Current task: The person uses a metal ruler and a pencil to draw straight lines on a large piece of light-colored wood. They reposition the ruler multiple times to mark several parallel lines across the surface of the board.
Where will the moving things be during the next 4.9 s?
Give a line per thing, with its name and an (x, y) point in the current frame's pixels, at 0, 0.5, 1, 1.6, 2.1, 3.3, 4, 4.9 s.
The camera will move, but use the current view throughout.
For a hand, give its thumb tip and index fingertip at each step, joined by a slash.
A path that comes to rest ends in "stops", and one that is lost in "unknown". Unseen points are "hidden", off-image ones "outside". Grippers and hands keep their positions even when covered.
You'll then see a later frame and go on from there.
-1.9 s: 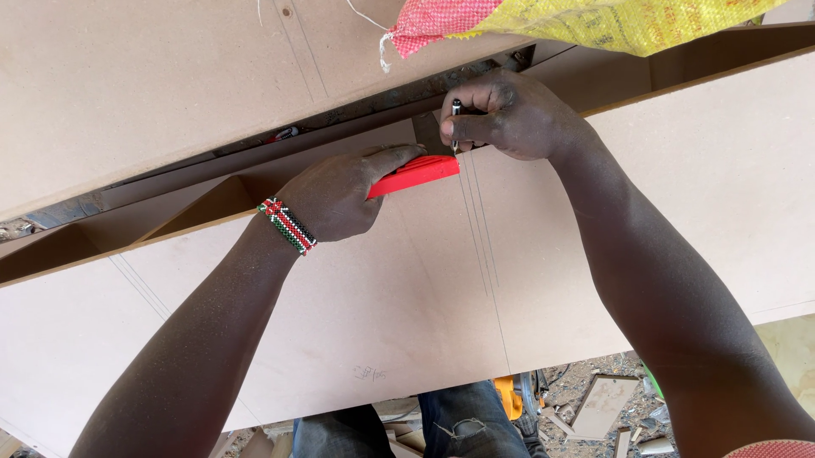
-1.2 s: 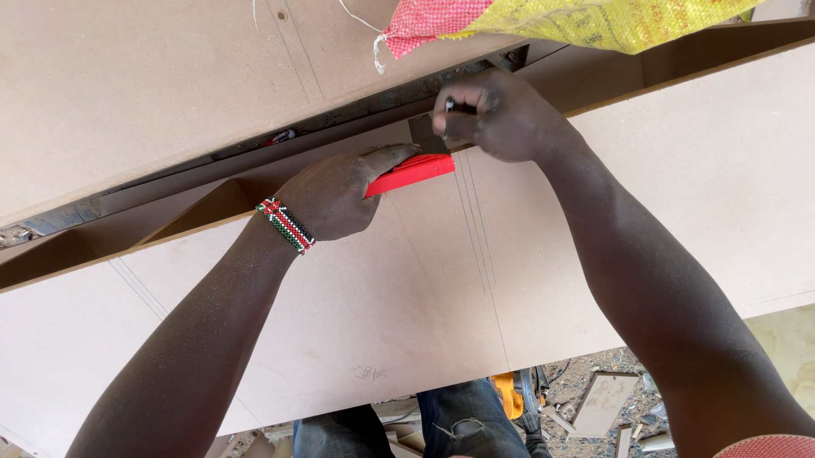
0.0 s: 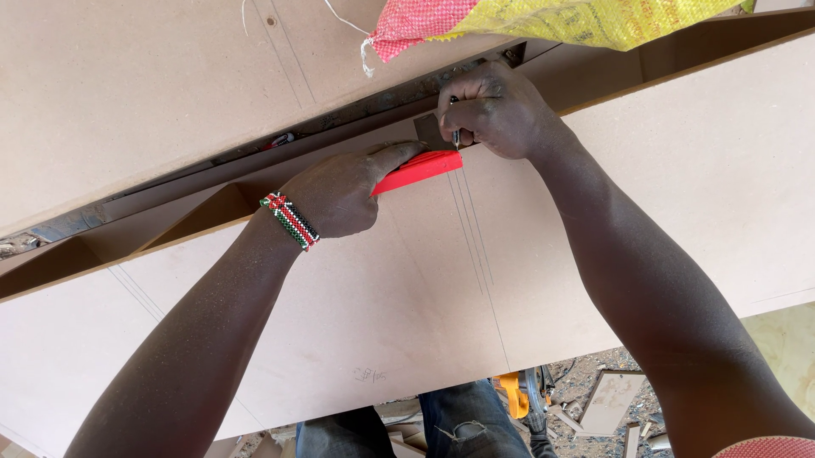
try square with red handle: (433, 158) (433, 159) (433, 158) (419, 165) outside outside stops
short black and silver pencil: (455, 121) (453, 121) (453, 118) (478, 85) hidden hidden (74, 90) (74, 90)
left hand: (361, 196)/(420, 148) (358, 196)/(421, 149) (362, 197)/(421, 147) (351, 198)/(404, 151) outside (37, 276)/(54, 297) (60, 273)/(69, 287) (111, 318)/(163, 250)
right hand: (451, 125)/(451, 138) (450, 123)/(448, 138) (452, 131)/(451, 138) (463, 77)/(464, 94) (452, 92)/(443, 82) (83, 116)/(95, 44) (46, 216)/(71, 162) (281, 408)/(280, 385)

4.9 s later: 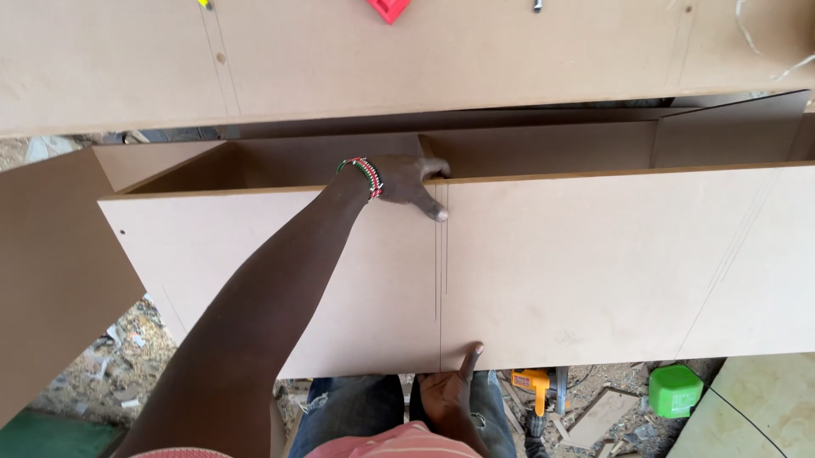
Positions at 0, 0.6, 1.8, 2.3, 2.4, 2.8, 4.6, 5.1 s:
left hand: (444, 220)/(446, 172) (451, 219)/(449, 171) (445, 200)/(436, 164) (437, 193)/(430, 167) (437, 193)/(430, 169) (437, 193)/(432, 171) (431, 199)/(435, 169) (425, 198)/(425, 148)
right hand: (479, 348)/(449, 330) (479, 347)/(449, 336) (477, 344)/(451, 328) (476, 342)/(450, 328) (476, 342)/(450, 329) (477, 343)/(449, 327) (477, 345)/(446, 327) (418, 364)/(409, 387)

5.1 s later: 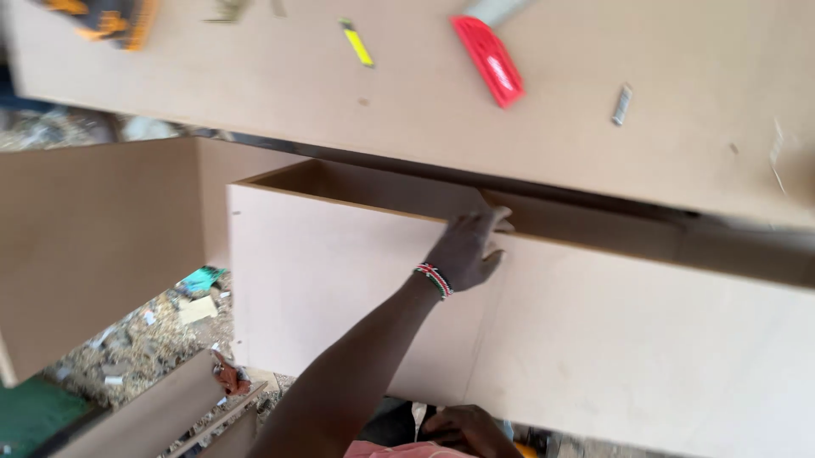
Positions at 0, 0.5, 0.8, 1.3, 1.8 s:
orange and black cordless drill: (104, 18) (104, 18) (104, 18) (104, 18) (120, 59)
left hand: (495, 252)/(506, 213) (244, 57)/(233, 31) (221, 41)/(223, 38) (280, 194)/(276, 179) (298, 200)/(291, 183)
right hand: (443, 399)/(429, 420) (399, 245)/(416, 244) (401, 247)/(419, 243) (143, 62)/outside (85, 112)/(58, 49)

